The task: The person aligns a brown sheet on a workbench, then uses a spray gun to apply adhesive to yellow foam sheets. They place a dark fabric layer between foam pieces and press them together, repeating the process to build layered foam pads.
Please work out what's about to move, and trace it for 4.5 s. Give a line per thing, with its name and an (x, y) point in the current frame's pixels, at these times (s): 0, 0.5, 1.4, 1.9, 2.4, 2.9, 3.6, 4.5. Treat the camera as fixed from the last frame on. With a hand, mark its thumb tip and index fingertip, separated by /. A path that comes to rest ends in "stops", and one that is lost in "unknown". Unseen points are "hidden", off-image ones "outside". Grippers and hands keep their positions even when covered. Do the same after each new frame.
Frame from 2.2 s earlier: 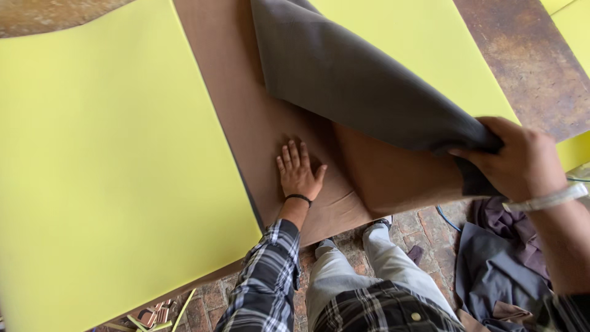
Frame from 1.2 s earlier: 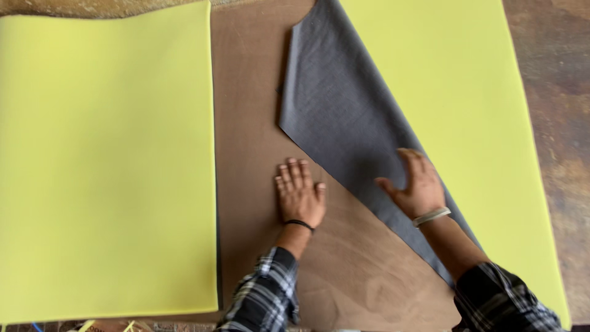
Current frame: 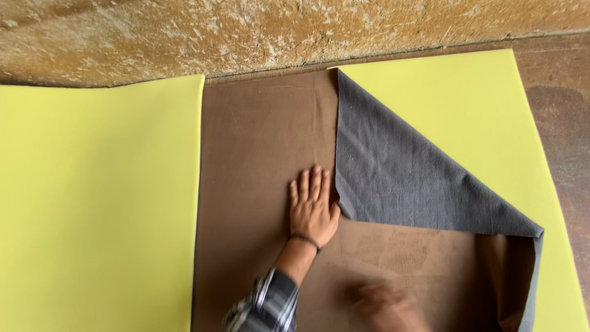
brown fabric sheet with gray backing: (336, 231) (352, 213) (337, 217) (353, 252) (332, 222) (340, 216) (336, 240) (326, 242)
left hand: (338, 203)/(323, 170) (377, 128)/(401, 95) (320, 105)/(315, 82) (357, 229)/(361, 200) outside outside (422, 314)/(412, 271) (424, 208)/(402, 185)
right hand: (360, 287)/(364, 265) (326, 184)/(330, 156) (336, 222)/(359, 186) (385, 326)/(420, 293) outside outside outside (503, 229)/(506, 229)

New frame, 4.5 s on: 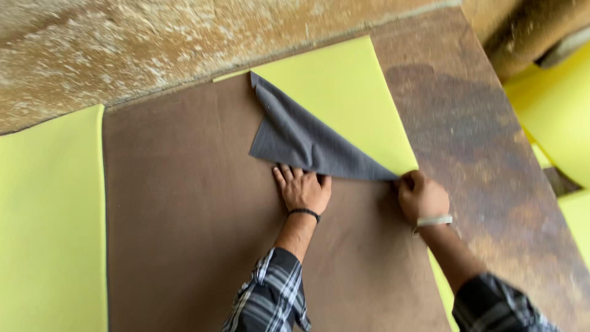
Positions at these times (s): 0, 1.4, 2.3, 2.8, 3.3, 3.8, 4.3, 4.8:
brown fabric sheet with gray backing: (267, 226) (262, 247) (240, 158) stops
left hand: (329, 174)/(310, 157) (375, 274)/(350, 238) (292, 114)/(282, 88) (290, 98)/(275, 75) (289, 101)/(273, 75) (301, 173)/(285, 141) outside/(258, 323) outside
right hand: (400, 179)/(406, 180) (379, 195)/(393, 183) (295, 157)/(298, 127) (296, 19)/outside (299, 122)/(317, 93) (345, 272)/(377, 241) (331, 295)/(351, 261) outside/(163, 313)

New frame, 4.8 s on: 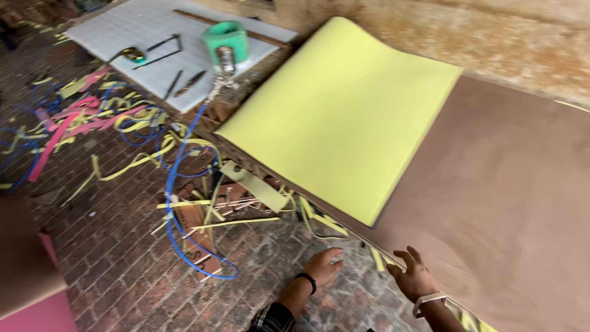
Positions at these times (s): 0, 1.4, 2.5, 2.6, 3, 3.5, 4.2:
long thin metal blade: (173, 85) (171, 91) (317, 188) (337, 209) (501, 308) outside outside
left hand: (342, 264)/(340, 253) (182, 123)/(179, 124) (307, 250)/(307, 247) (324, 267)/(325, 264) (419, 329)/outside (524, 311)/(534, 280) outside
right hand: (389, 265)/(396, 252) (236, 156)/(244, 157) (304, 256)/(326, 245) (309, 273)/(335, 259) (416, 331)/outside outside outside

